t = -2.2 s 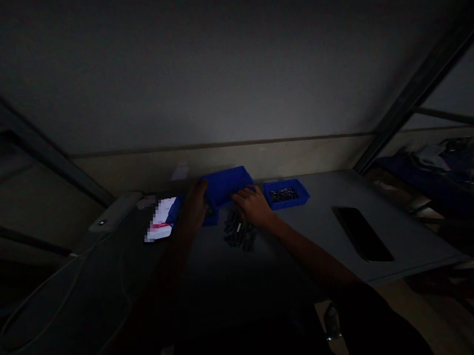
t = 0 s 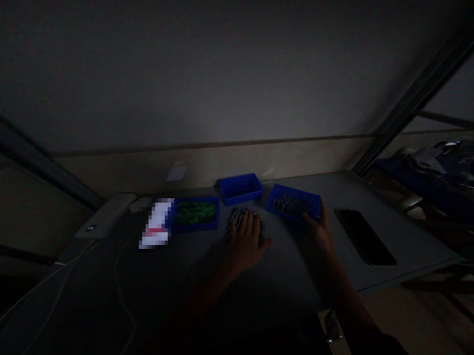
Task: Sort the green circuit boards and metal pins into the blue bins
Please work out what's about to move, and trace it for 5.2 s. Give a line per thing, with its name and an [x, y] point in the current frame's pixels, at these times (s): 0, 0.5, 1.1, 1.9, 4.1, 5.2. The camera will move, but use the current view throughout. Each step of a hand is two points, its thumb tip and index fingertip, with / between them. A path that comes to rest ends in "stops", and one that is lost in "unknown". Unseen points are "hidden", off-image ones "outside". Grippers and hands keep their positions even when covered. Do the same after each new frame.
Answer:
blue plastic bin: [295, 205] [299, 219] [290, 218] [285, 217] hidden [287, 187]
pile of gray cylindrical parts: [245, 226] [244, 222] [243, 224] [243, 223] [241, 231] [246, 243]
pile of metal pins: [290, 206] [285, 216] [282, 217] hidden [279, 236] [266, 242]
left hand: [271, 239]/[260, 216] [273, 232]/[263, 211] [269, 233]/[265, 214] [268, 233]/[263, 214] [291, 236]/[288, 223] [253, 221]/[251, 208]
right hand: [305, 212]/[320, 197] [314, 219]/[324, 216] [304, 225]/[305, 219] [292, 237]/[306, 217] unknown

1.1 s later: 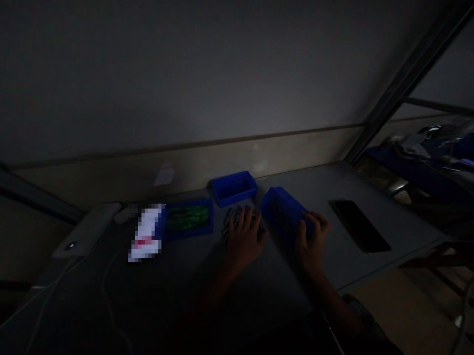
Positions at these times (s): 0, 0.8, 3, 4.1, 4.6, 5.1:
blue plastic bin: [287, 216] [282, 215] hidden [282, 184] stops
pile of gray cylindrical parts: [240, 225] [240, 224] [238, 233] [244, 244] [245, 246] [253, 257]
pile of metal pins: [278, 216] hidden [278, 235] [264, 242] [267, 248] [278, 260]
left hand: [267, 233]/[262, 213] [265, 232]/[259, 213] [289, 233]/[285, 221] [250, 221]/[247, 208] [256, 235]/[254, 220] [261, 244]/[257, 227]
right hand: [302, 222]/[302, 215] [290, 235]/[303, 214] unknown

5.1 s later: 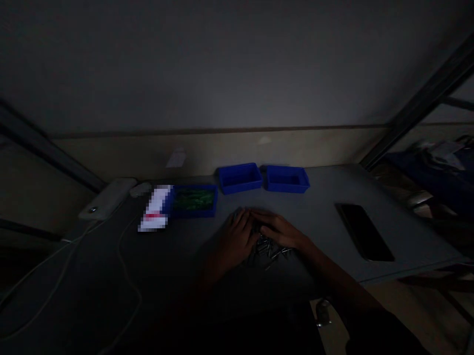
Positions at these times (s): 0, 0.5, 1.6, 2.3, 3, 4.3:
left hand: [257, 234]/[257, 217] [237, 225]/[241, 212] [220, 242]/[228, 233] [222, 274]/[223, 261] [229, 266]/[228, 256] [219, 246]/[215, 215]
right hand: [259, 232]/[247, 214] [260, 227]/[249, 214] [260, 225]/[250, 214] [260, 225]/[250, 214] [260, 222]/[250, 214] [257, 227]/[258, 197]

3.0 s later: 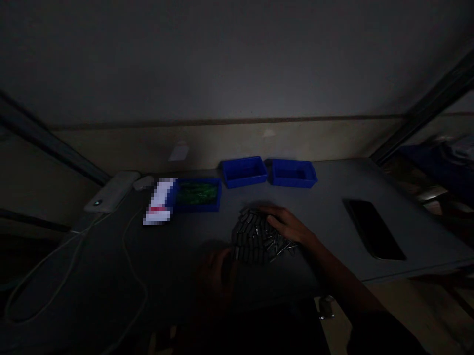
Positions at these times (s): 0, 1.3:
left hand: [233, 260]/[231, 250] [223, 240]/[218, 209]
right hand: [265, 217]/[254, 208] [261, 221]/[262, 191]

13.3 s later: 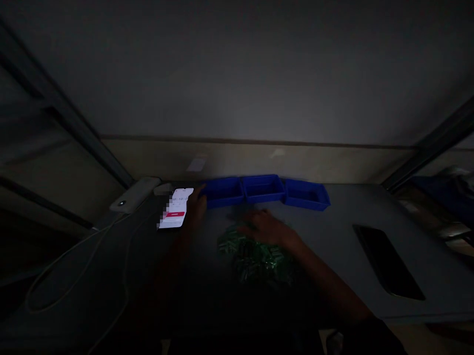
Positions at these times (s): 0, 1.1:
left hand: [208, 195]/[208, 186] [243, 207]/[248, 202]
right hand: [240, 228]/[242, 223] [273, 206]/[277, 200]

